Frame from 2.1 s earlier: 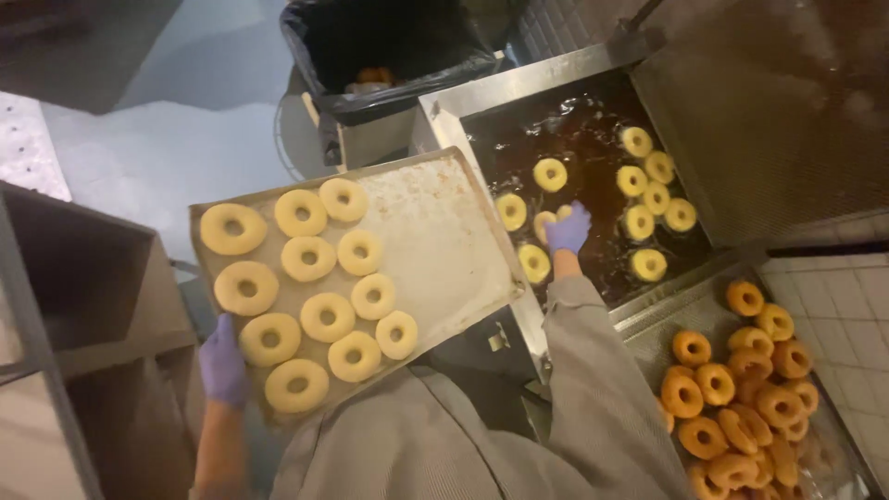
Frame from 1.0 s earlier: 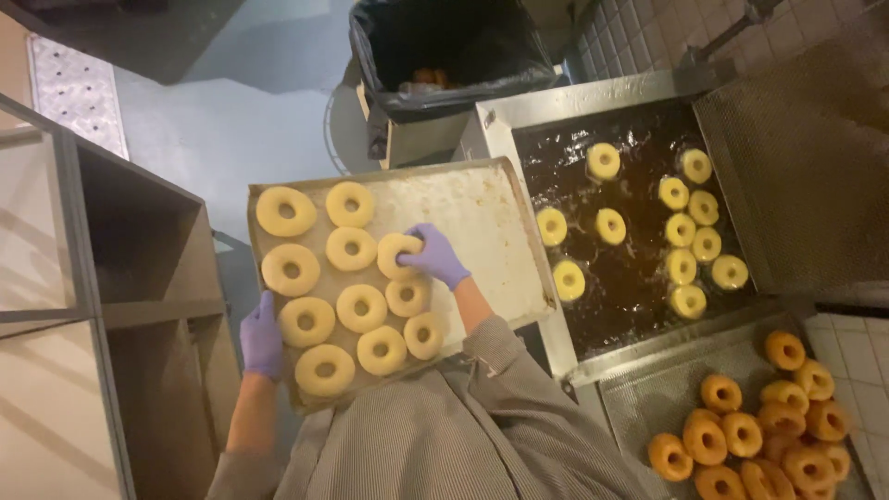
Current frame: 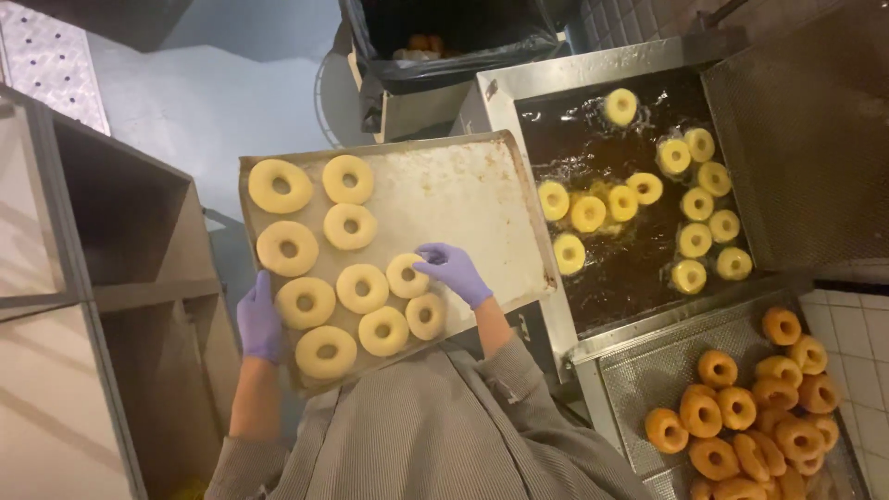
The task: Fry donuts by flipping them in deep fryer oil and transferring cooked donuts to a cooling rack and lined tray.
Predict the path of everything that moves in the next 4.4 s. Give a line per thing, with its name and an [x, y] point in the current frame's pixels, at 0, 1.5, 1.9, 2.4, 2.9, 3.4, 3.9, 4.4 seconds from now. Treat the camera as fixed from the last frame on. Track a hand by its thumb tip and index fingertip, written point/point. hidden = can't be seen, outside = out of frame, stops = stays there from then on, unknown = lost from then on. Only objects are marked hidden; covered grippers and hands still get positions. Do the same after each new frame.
raw donut ring: [408, 275] [616, 125] stops
raw donut ring: [347, 179] [347, 179] [340, 181] [340, 231] [552, 185] [572, 211] stops
raw donut ring: [350, 226] [350, 226] [350, 226] [335, 228] [541, 193] [546, 216] stops
raw donut ring: [361, 287] [361, 287] [361, 287] [361, 287] [361, 287] [361, 287] [387, 300] [463, 288]
raw donut ring: [383, 331] [383, 331] [383, 331] [383, 331] [383, 331] [383, 331] [383, 331] [456, 297]
right hand: [417, 267]/[419, 251] [438, 170]/[439, 160] [351, 179]/[355, 163] [364, 227]/[356, 199] [537, 196]/[572, 176] [381, 268]/[377, 256] [395, 293]/[389, 268] [465, 291]/[472, 258]

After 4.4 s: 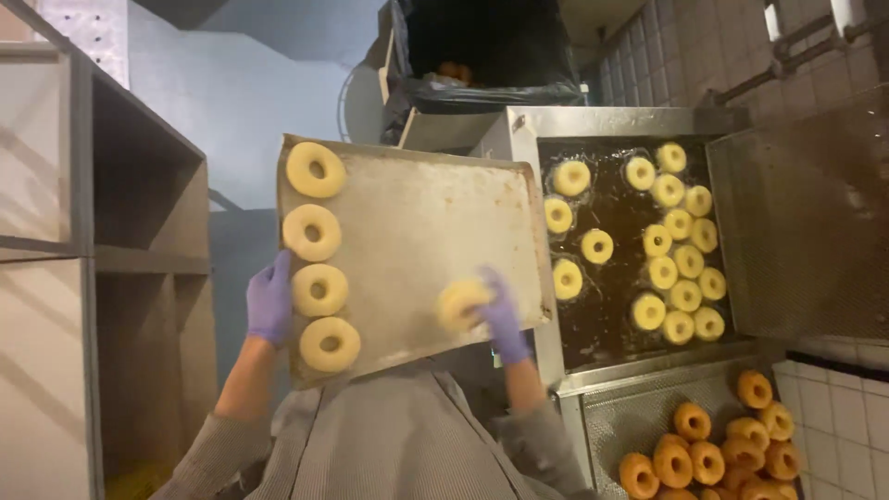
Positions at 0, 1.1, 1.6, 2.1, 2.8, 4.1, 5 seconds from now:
metal baking tray: [411, 257] [406, 255] [412, 257] [409, 253] [404, 252] [398, 298] outside
raw donut ring: [315, 169] [318, 180] [428, 224] hidden hidden hidden hidden
raw donut ring: [311, 232] [311, 232] [420, 235] hidden hidden hidden hidden
raw donut ring: [318, 290] [318, 290] [318, 290] [318, 290] [368, 301] hidden hidden
left hand: [285, 255]/[296, 265] [287, 255]/[294, 261] [290, 255]/[302, 267] [282, 253]/[291, 269] [288, 253]/[290, 264] [259, 304]/[255, 313] [322, 459]/[301, 471]
right hand: [471, 304]/[481, 273] [332, 175]/[329, 150] [441, 225]/[452, 193] [529, 203]/[542, 193] [368, 299]/[356, 264] [571, 355]/[608, 352] outside

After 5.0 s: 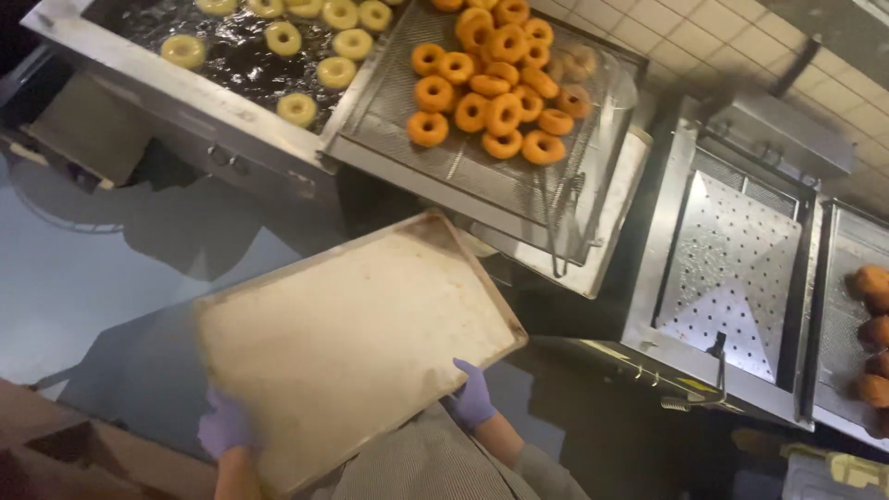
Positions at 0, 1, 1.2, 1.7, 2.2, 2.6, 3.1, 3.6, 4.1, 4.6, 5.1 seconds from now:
metal baking tray: [358, 347] [584, 241] stops
metal tongs: [556, 226] [556, 226] [556, 226] [556, 226] [441, 200] [423, 10] [395, 7] [387, 25] [380, 51] [325, 41] [322, 12]
left hand: [211, 389]/[227, 415] [516, 282]/[522, 293] [515, 289]/[520, 302] [336, 276]/[348, 285] [143, 218]/[155, 199] [16, 107]/[54, 104] outside outside outside outside outside
right hand: [437, 389]/[442, 367] [622, 320]/[617, 308] [596, 304]/[585, 288] [505, 262]/[497, 261] [397, 256]/[403, 248] [374, 53]/[386, 52] [382, 18]/[396, 21] [383, 28]/[402, 36] [365, 55]/[383, 70] [318, 45]/[329, 47] [309, 10]/[333, 5]

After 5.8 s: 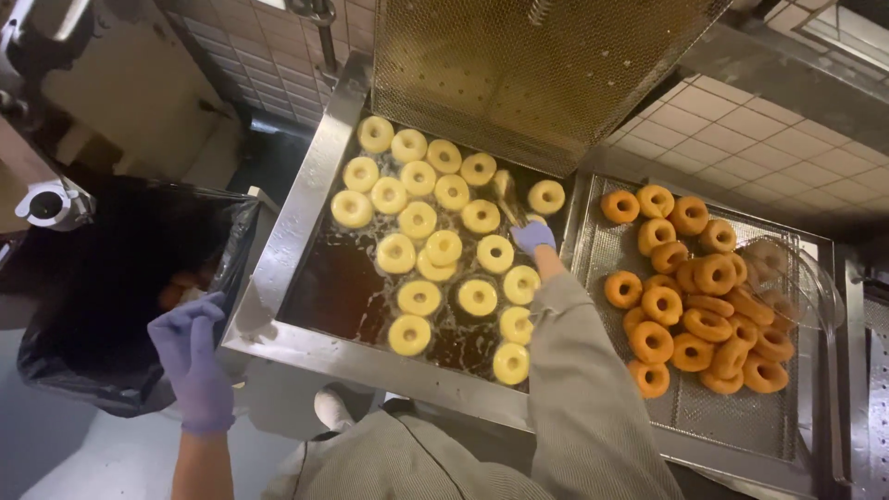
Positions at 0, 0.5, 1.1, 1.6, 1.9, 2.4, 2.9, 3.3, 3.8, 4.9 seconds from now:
metal tongs: [510, 203] [497, 181] [481, 216] [439, 212] [436, 194] [464, 178] [420, 165] [402, 145] [387, 183] [433, 248]
raw donut ring: [503, 183] [504, 208] [504, 208] [504, 208] [504, 208] hidden hidden hidden hidden hidden
raw donut ring: [418, 178] [418, 178] [418, 178] [418, 178] [416, 193] [410, 200] [410, 200] [410, 200] hidden hidden
left hand: [205, 322]/[190, 319] [179, 338]/[173, 348] [166, 336]/[183, 312] [153, 348]/[126, 315] [126, 365]/[96, 332] [114, 369]/[98, 333] [105, 378]/[110, 341] [109, 400]/[113, 366] [124, 398]/[132, 365] [123, 379]/[142, 349]
right hand: [513, 228]/[526, 226] [506, 203]/[513, 191] [484, 241]/[495, 231] [461, 224]/[469, 207] [450, 219]/[468, 207] [466, 196]/[486, 194] [432, 187]/[450, 183] [413, 162]/[420, 149] [404, 204]/[422, 189] [437, 264]/[459, 251]

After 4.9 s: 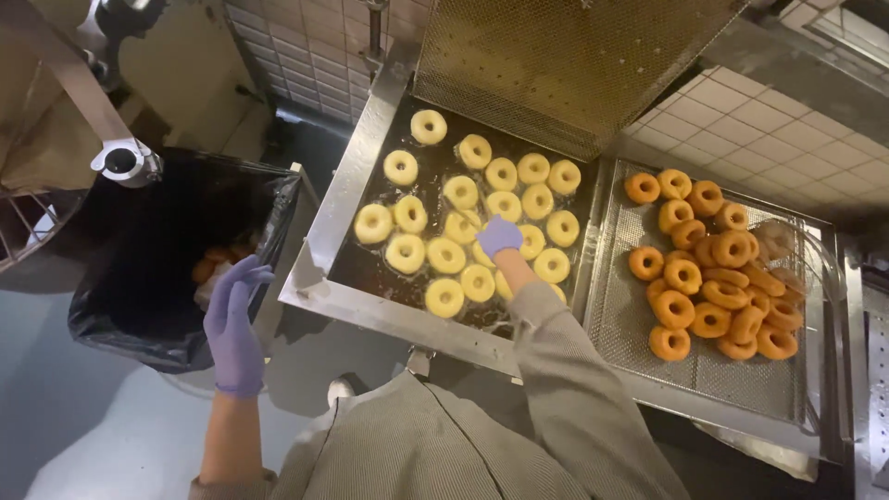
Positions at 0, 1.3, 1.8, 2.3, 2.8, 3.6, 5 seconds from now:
metal tongs: [472, 217] [532, 262] [463, 267] [474, 278] [494, 238] [545, 285] [551, 333]
raw donut ring: [486, 233] [486, 233] [458, 246] [484, 231] [484, 231] [484, 231] hidden
raw donut ring: hidden [552, 266] [552, 266] [552, 266] [552, 266] [542, 262] [518, 256]
left hand: [239, 287]/[252, 264] [238, 272]/[256, 250] [248, 268]/[266, 246] [235, 271]/[254, 249] [238, 273]/[254, 250] [248, 260]/[262, 238] [295, 235]/[300, 241]
right hand: [477, 231]/[497, 221] [526, 285]/[537, 288] [471, 288]/[488, 291] [475, 304]/[495, 293] [495, 265]/[518, 257] [540, 307]/[556, 311] [551, 364]/[573, 373]

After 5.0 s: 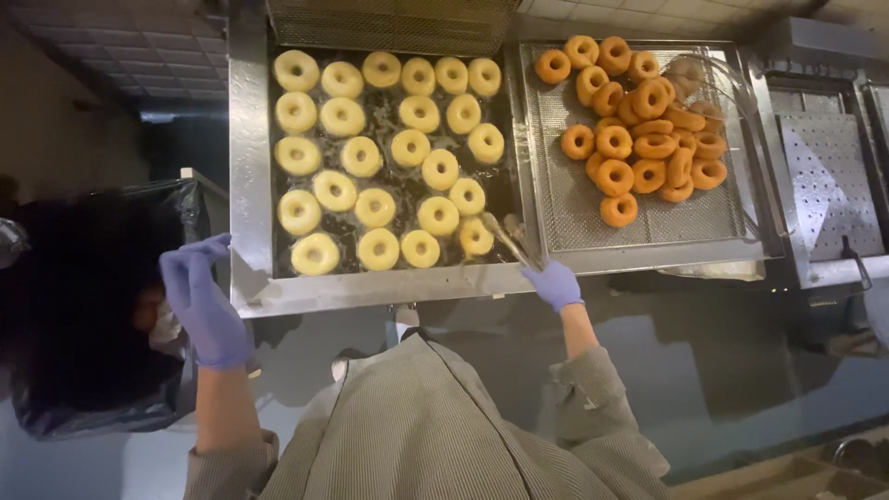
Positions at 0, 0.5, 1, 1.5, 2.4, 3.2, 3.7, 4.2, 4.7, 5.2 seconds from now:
metal tongs: [513, 242] [378, 212] [341, 213] [344, 223] [372, 248] [435, 261] [469, 223] [513, 200] [683, 239] [738, 215]
wire mesh fryer screen: [389, 24] [389, 24] [389, 24] [389, 24] [389, 24] [389, 24] [389, 24] [389, 24] outside [452, 1]
left hand: [200, 253]/[210, 257] [185, 270]/[212, 244] [69, 381]/[73, 362] [66, 388]/[65, 363] [126, 328]/[149, 307] [156, 330]/[174, 309] [285, 212]/[293, 195] outside outside [379, 161]/[361, 171]
right hand: [522, 269]/[543, 269] [385, 239]/[389, 211] [366, 242]/[379, 219] [368, 245]/[382, 228] [394, 270]/[402, 251] [442, 281]/[465, 271] [486, 255]/[494, 243] [518, 233]/[535, 218] [666, 265]/[690, 272] [729, 243]/[753, 246]

